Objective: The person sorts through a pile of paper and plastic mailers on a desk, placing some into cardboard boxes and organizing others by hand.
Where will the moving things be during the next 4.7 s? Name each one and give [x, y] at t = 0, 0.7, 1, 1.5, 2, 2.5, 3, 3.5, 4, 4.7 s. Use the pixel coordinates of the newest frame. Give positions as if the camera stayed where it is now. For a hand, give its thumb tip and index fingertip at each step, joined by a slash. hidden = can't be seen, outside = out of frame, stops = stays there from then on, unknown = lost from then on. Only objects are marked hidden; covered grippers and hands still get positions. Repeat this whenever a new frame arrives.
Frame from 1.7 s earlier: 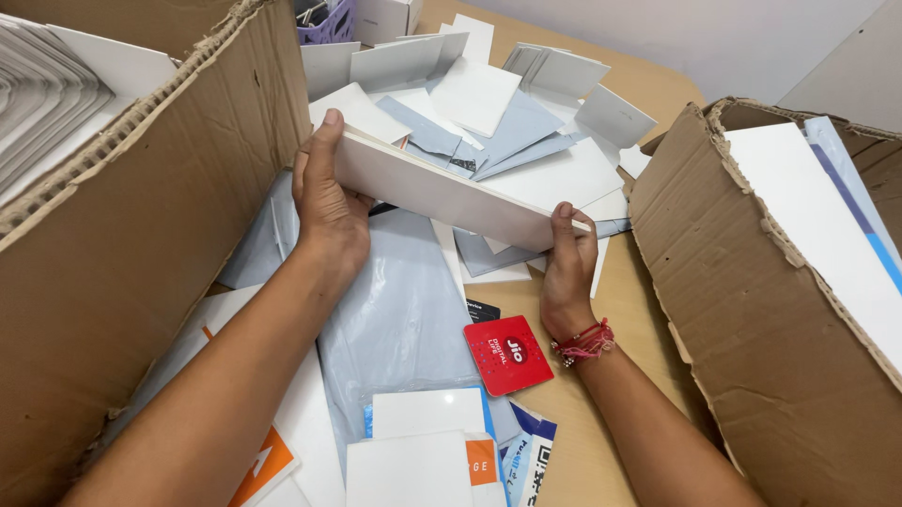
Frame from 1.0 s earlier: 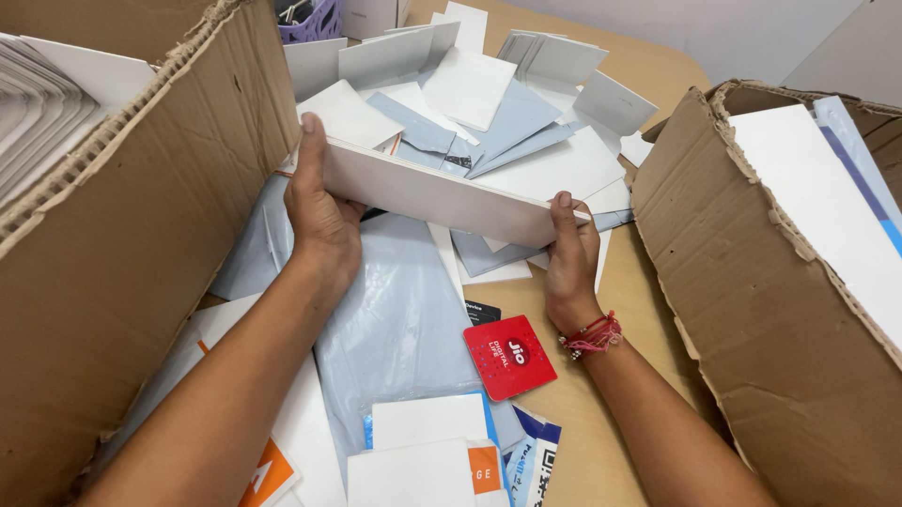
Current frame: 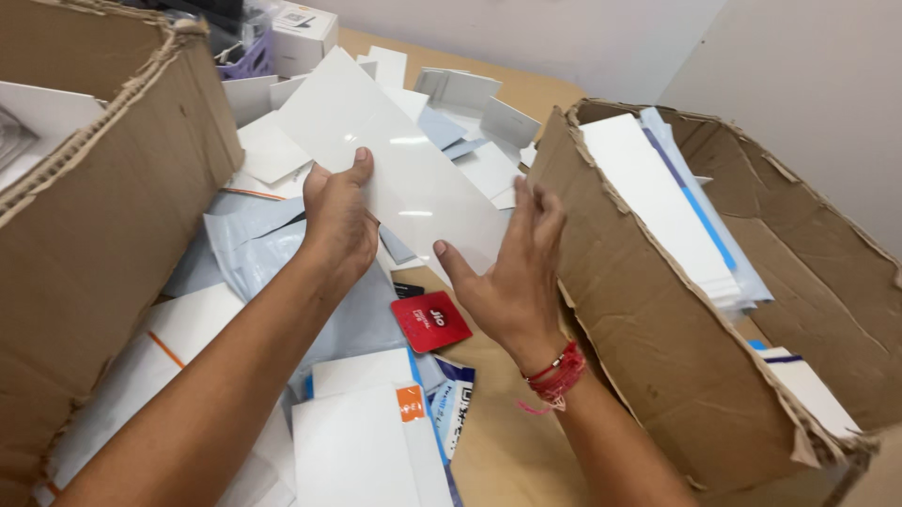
stack of long white cards: [395, 166] [883, 157] [874, 197] [830, 327] [768, 401] [764, 402] [813, 398] stops
thin stack of glossy white cards: [489, 172] [489, 172] [489, 172] [489, 172] [489, 172] [489, 172] [489, 172] [489, 172] [489, 172] [467, 216]
left hand: [364, 151]/[360, 136] [798, 102]/[792, 123] [782, 240]/[736, 226] [808, 288]/[776, 270] [714, 372]/[730, 364] [721, 365]/[729, 365] [752, 238]/[761, 248] [467, 202]/[473, 178] [437, 252]/[416, 193] [453, 267]/[419, 221]
right hand: [441, 247]/[529, 184] [820, 287]/outside [883, 279]/outside outside/[868, 284] [844, 404]/[762, 347] [810, 382]/[787, 344] [823, 263]/[798, 228] [523, 200]/[526, 169] [425, 232]/[455, 186] [470, 226]/[512, 212]

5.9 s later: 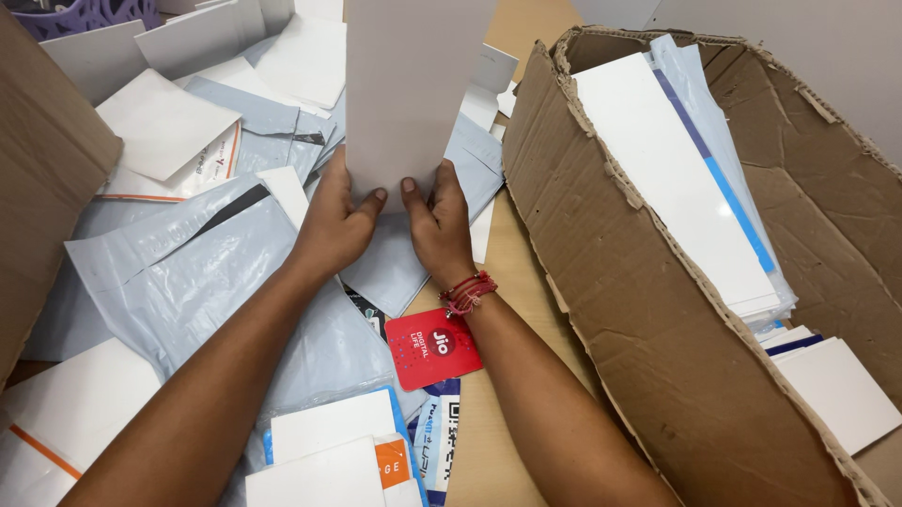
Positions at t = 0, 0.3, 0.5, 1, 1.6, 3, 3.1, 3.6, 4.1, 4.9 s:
thin stack of glossy white cards: [406, 92] [408, 90] [426, 94] outside [798, 394] [803, 382] [803, 382] [803, 382] [803, 382] hidden
grey plastic mailer: [402, 246] [402, 246] [402, 246] [402, 246] [402, 246] [402, 246] [402, 246] [402, 246] [392, 195] [388, 130]
left hand: [381, 192]/[375, 144] [380, 184]/[373, 134] [397, 182]/[391, 115] [820, 246]/outside [757, 372]/[750, 353] [422, 151]/[417, 113] [356, 176]/[339, 137] [332, 220]/[289, 176] [354, 230]/[307, 172] [334, 186]/[285, 131]
right hand: [406, 180]/[411, 165] [412, 174]/[430, 136] [433, 160]/[506, 95] outside [797, 283]/[824, 282] [532, 154]/[552, 123] [472, 179]/[505, 149] [371, 224]/[416, 200] [402, 200]/[435, 189] [434, 158]/[438, 147]

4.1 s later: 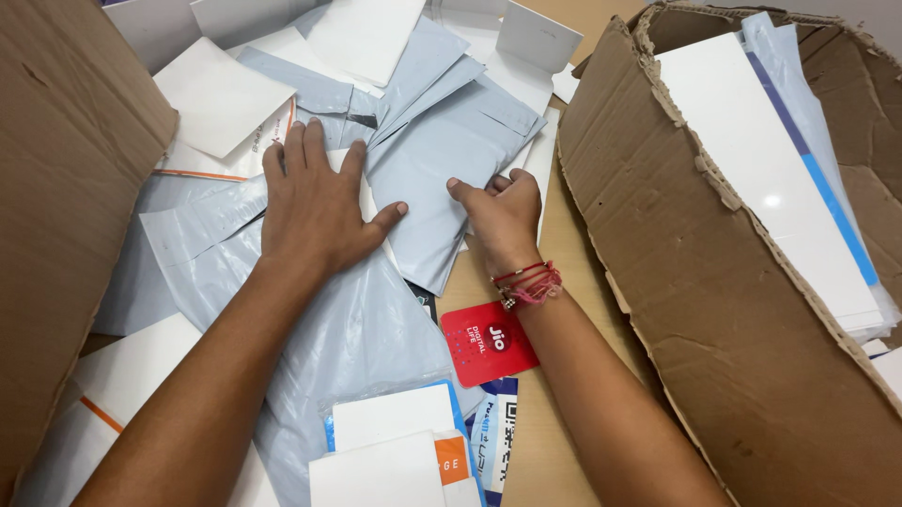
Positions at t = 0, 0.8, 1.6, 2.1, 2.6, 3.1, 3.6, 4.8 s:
grey plastic mailer: [444, 176] [463, 99] [466, 96] [442, 106] [325, 72] hidden hidden hidden
grey plastic mailer with black strip: [317, 324] [317, 324] [321, 299] [312, 297] [319, 249] [416, 142] [398, 99] [440, 18]
left hand: [402, 211]/[356, 145] [393, 162]/[341, 97] [322, 180]/[277, 171] [296, 192]/[267, 182] [287, 113]/[229, 83] [271, 77]/[227, 66] [355, 96]/[324, 65] [391, 160]/[354, 101]
right hand: [455, 182]/[488, 172] [511, 135]/[513, 123] [500, 143]/[490, 135] [482, 142]/[474, 134] [388, 226]/[390, 183] [475, 138]/[477, 125] [428, 154]/[455, 98] [443, 144]/[468, 97]

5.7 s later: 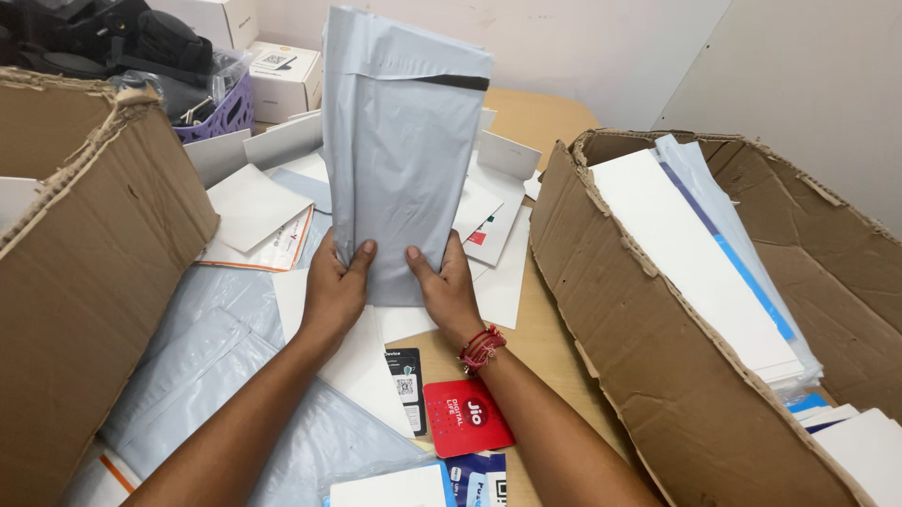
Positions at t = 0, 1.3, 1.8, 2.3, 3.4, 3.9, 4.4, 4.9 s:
grey plastic mailer with black strip: [402, 162] [887, 321] outside [740, 268] [705, 255] stops
bunch of long white cards: [352, 359] [352, 359] [352, 359] [352, 359] [352, 359] [352, 359] [336, 351] [339, 334]
left hand: [373, 241]/[367, 231] [807, 168]/[762, 168] outside/[877, 260] [684, 155]/[661, 110] [562, 196]/[531, 173] [372, 296]/[339, 249] [294, 247]/[314, 246] [266, 234]/[280, 225]
right hand: [410, 248]/[422, 230] outside outside [821, 283]/[797, 248] [649, 270]/[665, 229] [464, 291]/[485, 274] [344, 339]/[387, 323] [368, 293]/[381, 275]

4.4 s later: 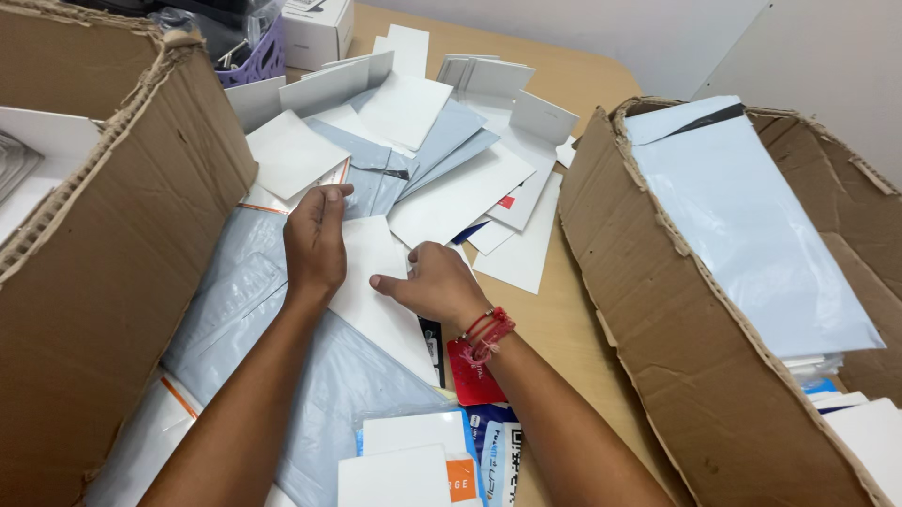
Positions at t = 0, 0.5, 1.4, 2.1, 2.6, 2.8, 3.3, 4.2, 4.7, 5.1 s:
bunch of long white cards: [381, 289] [383, 272] [365, 200] [379, 210] [360, 221] [371, 211] [361, 217] [310, 183] [336, 195] [330, 195]
long glossy white card: [458, 194] [458, 194] [474, 195] [472, 190] [450, 168] [373, 192] hidden hidden hidden hidden
left hand: [332, 189]/[348, 191] [307, 174]/[318, 166] [346, 204]/[357, 196] [365, 216]/[364, 205] [346, 208]/[345, 202] [376, 223]/[357, 208] [366, 218]/[347, 202] [312, 195]/[297, 177] [344, 206]/[322, 181] [343, 206]/[320, 180]
right hand: [375, 284]/[415, 273] [400, 241]/[412, 225] [459, 223]/[514, 200] [451, 213]/[469, 219] [473, 193]/[467, 173] [401, 217]/[402, 213] [475, 234]/[554, 216] [430, 248]/[490, 239] [393, 239]/[469, 222] [405, 210]/[457, 161]

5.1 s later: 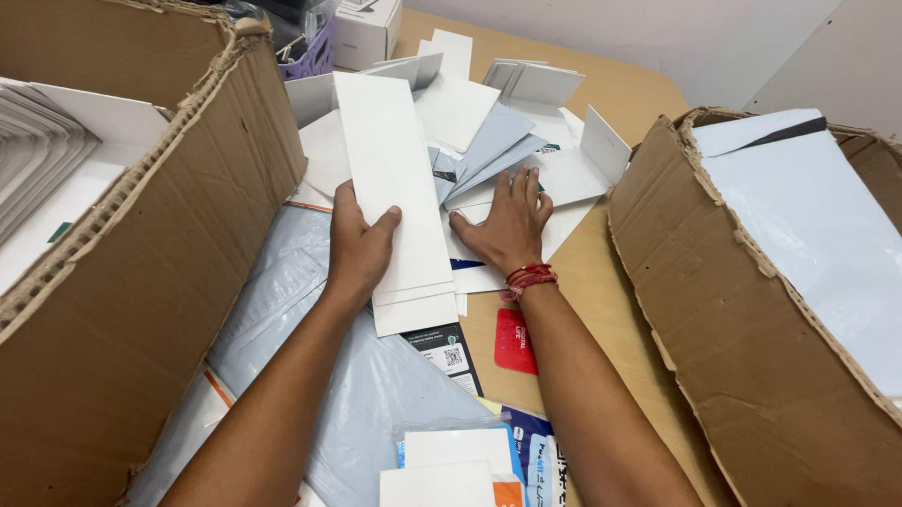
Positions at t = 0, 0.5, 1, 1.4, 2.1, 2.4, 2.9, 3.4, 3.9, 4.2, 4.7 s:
bunch of long white cards: [397, 200] [397, 199] [398, 202] [387, 205] [401, 196] [404, 201] [427, 198] [434, 215] [438, 222] [433, 218] [534, 125]
long glossy white card: [557, 180] [534, 196] [583, 179] [378, 183] hidden hidden hidden hidden hidden hidden hidden
left hand: [395, 210]/[372, 183] [395, 210]/[374, 182] [395, 211]/[373, 187] [404, 214]/[379, 191] [288, 147]/[294, 131] [259, 149]/[290, 145] [288, 157]/[331, 141] [305, 155]/[318, 155] [317, 161]/[331, 162] [326, 124]/[334, 166] outside
right hand: [451, 218]/[507, 171] [456, 236]/[517, 225] [609, 273]/[662, 270] [389, 285]/[448, 226] [477, 254]/[481, 195] [475, 237]/[550, 187] [510, 209]/[522, 210] [547, 205]/[535, 215] [549, 207]/[541, 209] [558, 208]/[548, 216] [684, 248]/[586, 208]

